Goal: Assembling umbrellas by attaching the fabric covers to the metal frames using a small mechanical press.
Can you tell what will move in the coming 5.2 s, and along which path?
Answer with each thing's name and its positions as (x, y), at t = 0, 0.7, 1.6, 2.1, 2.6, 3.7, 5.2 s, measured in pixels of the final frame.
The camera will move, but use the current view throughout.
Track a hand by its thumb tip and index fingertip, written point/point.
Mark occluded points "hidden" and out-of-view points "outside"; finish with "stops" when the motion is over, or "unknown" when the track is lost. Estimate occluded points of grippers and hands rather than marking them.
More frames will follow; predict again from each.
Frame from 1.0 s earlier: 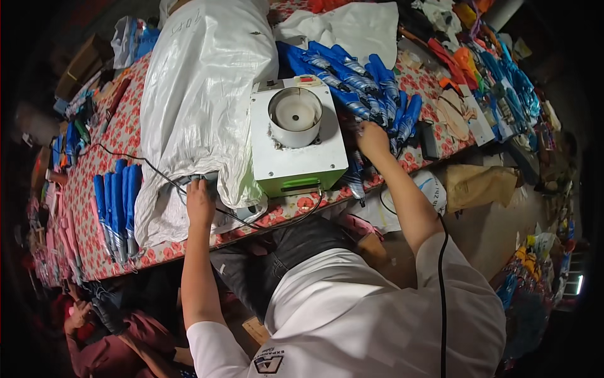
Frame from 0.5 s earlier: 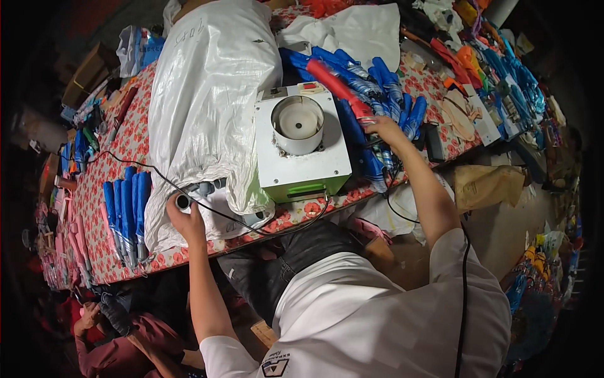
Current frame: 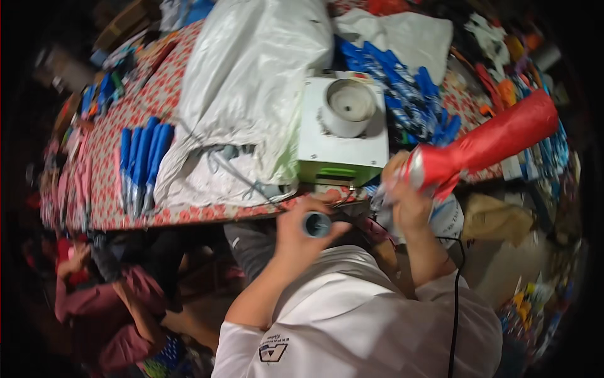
red folded umbrella: (481, 145) (544, 139) (458, 85) (506, 35) outside (310, 96) (163, 67)
grey plastic umbrella handle: (316, 225) (282, 230) (305, 211) (334, 162) (350, 96) (297, 222) (163, 93)
left hand: (338, 223)/(324, 216) (289, 232)/(277, 230) (298, 219)/(285, 216) (357, 247)/(335, 212) (339, 241)/(322, 208) (301, 243)/(298, 227) (227, 202)/(225, 183)
right hand: (392, 180)/(391, 174) (462, 203)/(400, 237) (309, 203)/(311, 197) (510, 38)/(466, 85) outside/(393, 1) (259, 201)/(248, 206) (403, 152)/(406, 154)

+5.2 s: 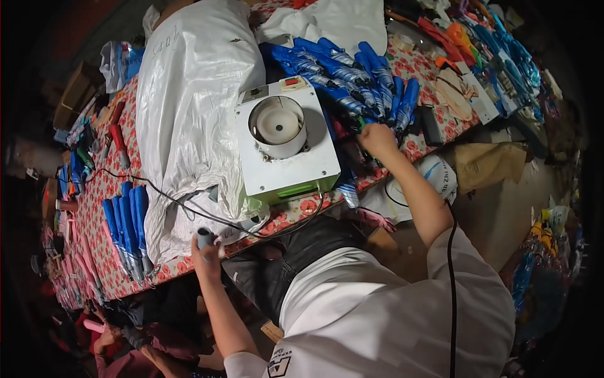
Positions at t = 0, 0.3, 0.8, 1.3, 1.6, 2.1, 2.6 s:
pink folded umbrella: hidden hidden (370, 172) (378, 175) (366, 145) (437, 229) (384, 142)
grey plastic umbrella handle: (205, 238) (251, 271) (282, 265) (301, 255) (304, 276) (255, 268) (262, 258)
left hand: (211, 247)/(204, 230) (265, 280)/(253, 263) (303, 268)/(293, 261) (325, 262)/(316, 258) (325, 271)/(314, 269) (268, 261)/(255, 261) (272, 255)/(262, 253)
right hand: (364, 137)/(368, 138) (350, 157)/(354, 155) (388, 215)/(386, 218) (383, 230)/(378, 234) (312, 258)/(304, 233) (373, 248)/(345, 274) (234, 273)/(249, 279)

